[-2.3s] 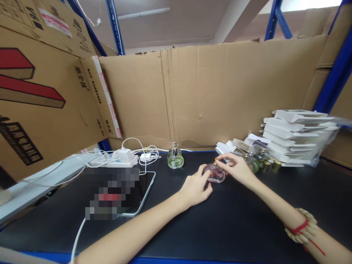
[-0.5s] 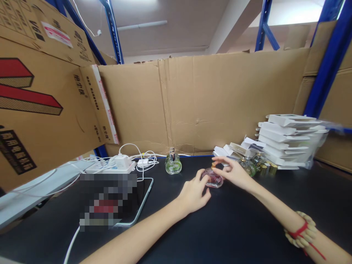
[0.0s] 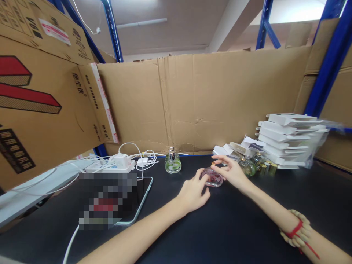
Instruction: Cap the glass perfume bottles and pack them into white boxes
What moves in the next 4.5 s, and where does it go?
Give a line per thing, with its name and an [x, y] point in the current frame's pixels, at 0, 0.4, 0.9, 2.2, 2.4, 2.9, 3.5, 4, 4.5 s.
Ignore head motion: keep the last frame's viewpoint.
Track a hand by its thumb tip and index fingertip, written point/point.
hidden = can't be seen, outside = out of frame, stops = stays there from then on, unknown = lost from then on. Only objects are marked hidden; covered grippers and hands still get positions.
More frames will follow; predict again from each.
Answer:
right hand: [211, 167]/[210, 159] [209, 167]/[209, 164] [212, 162]/[208, 162] [212, 168]/[209, 165] [213, 168]/[210, 165] [213, 168]/[211, 165] [213, 168]/[212, 166] [212, 169]/[211, 167] [213, 169]/[208, 165]

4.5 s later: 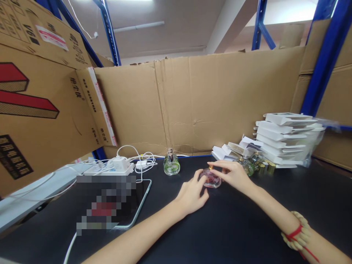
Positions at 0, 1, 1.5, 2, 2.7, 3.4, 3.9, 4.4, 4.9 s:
gold bottle cap: hidden hidden hidden [269, 162] [221, 154] [215, 159] [215, 158] [210, 161] [206, 167]
left hand: [204, 190]/[208, 181] [204, 191]/[207, 183] [204, 191]/[208, 182] [204, 191]/[207, 183] [204, 190]/[208, 181] [209, 186]/[211, 163] [210, 188]/[213, 166] [208, 187]/[214, 167] [208, 189]/[214, 170]
right hand: [211, 170]/[206, 166] [265, 162]/[264, 155] [270, 169]/[267, 166] [269, 166]/[263, 164] [224, 152]/[227, 145] [216, 158]/[215, 149] [216, 158]/[216, 149] [211, 160]/[212, 154] [207, 166]/[207, 162]

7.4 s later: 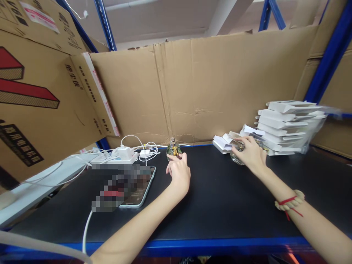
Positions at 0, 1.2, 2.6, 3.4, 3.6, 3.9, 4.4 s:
yellowish glass perfume bottle: [238, 154] [224, 160] [212, 165] stops
green glass perfume bottle: hidden hidden [245, 154] [235, 156] stops
left hand: [181, 164]/[177, 156] [210, 181]/[209, 160] [210, 172]/[203, 172] [210, 171]/[204, 168] [209, 172]/[204, 168] [208, 171]/[204, 156] [208, 170]/[207, 159]
right hand: [233, 146]/[233, 142] [221, 151]/[225, 151] [248, 164]/[251, 159] [252, 150]/[250, 150] [250, 161]/[249, 159] [250, 160]/[249, 160] [217, 151]/[215, 150]

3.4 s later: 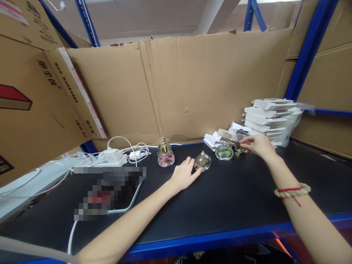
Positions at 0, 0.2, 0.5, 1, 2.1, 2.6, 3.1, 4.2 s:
left hand: [200, 169]/[195, 166] [200, 169]/[195, 166] [199, 169]/[194, 154] [198, 167]/[197, 157] stops
right hand: [239, 146]/[237, 146] [238, 156]/[237, 155] [238, 155]/[237, 156] [205, 148]/[204, 147] [203, 154]/[201, 152] [204, 155]/[202, 152] [205, 151]/[201, 144] [263, 141]/[262, 130]

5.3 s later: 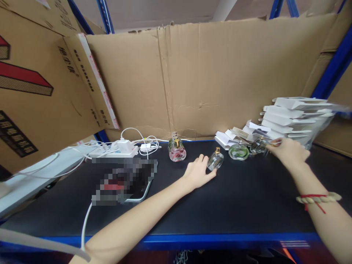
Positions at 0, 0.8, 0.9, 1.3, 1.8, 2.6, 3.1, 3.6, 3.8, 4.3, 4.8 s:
gold bottle cap: [275, 144] [219, 145] [220, 143] [221, 142] [220, 143] [223, 140] [224, 141] [222, 142] [221, 143] [220, 144] [217, 149]
left hand: [214, 170]/[207, 165] [209, 167]/[210, 150] [209, 166]/[210, 148] [211, 165]/[220, 150] [208, 164]/[219, 150] [210, 166]/[220, 149] [209, 166]/[219, 151] [210, 167]/[219, 148] [210, 167]/[219, 149] [210, 167]/[218, 152] [211, 168]/[212, 146]
right hand: [267, 143]/[271, 143] [225, 143]/[220, 140] [226, 143]/[221, 140] [226, 143]/[222, 139] [224, 143]/[220, 140] [228, 141]/[224, 138] [229, 141]/[224, 138] [227, 141]/[223, 139] [225, 142]/[221, 139] [224, 144]/[219, 141] [219, 152]/[215, 147]

